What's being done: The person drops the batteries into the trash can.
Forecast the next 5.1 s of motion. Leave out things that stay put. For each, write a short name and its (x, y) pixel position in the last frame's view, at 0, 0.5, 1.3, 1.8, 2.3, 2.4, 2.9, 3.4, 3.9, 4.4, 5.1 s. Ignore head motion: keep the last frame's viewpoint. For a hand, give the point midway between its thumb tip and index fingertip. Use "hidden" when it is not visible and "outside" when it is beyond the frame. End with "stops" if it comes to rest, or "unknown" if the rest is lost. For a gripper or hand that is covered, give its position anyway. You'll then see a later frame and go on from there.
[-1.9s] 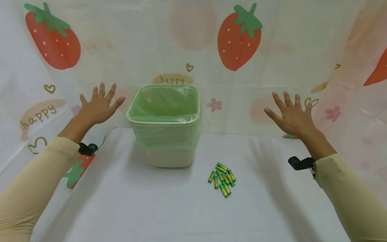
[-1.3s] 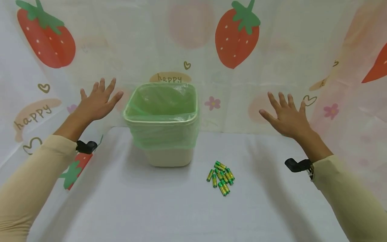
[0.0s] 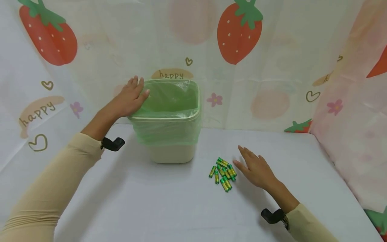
green and yellow battery: (233, 170) (233, 170) (236, 167) (238, 158) (238, 148) (237, 145) (233, 128) (224, 114) (213, 101) (196, 94) (175, 93)
right hand: (231, 151) (228, 162) (232, 166) (234, 158) (235, 148) (234, 146) (231, 131) (223, 117) (213, 105) (197, 98) (177, 97)

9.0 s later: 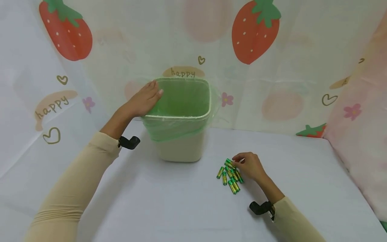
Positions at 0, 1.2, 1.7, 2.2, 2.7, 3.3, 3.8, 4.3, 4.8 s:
green and yellow battery: (231, 162) (231, 161) (230, 158) (234, 148) (234, 142) (232, 129) (228, 115) (214, 102) (201, 100)
right hand: (227, 159) (228, 160) (228, 155) (230, 146) (231, 140) (231, 127) (228, 114) (216, 101) (202, 98)

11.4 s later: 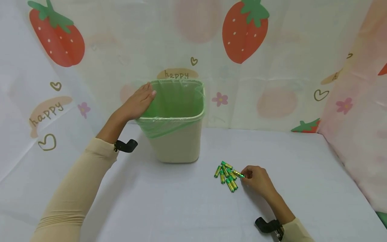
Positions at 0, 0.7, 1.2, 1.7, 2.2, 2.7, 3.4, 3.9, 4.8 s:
green and yellow battery: (239, 174) (241, 170) (240, 163) (235, 144) (227, 121) (215, 107) (191, 97) (179, 101) hidden
right hand: (236, 174) (238, 170) (236, 162) (232, 144) (225, 123) (214, 109) (190, 99) (178, 100) (187, 99)

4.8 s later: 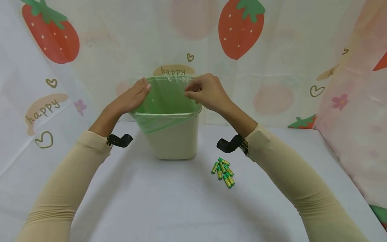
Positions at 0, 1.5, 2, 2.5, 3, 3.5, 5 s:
green and yellow battery: (230, 171) (230, 171) (230, 171) (230, 171) (230, 171) (230, 171) (226, 160)
right hand: (183, 96) (214, 133) (220, 146) (225, 157) (226, 165) (225, 167) (225, 160)

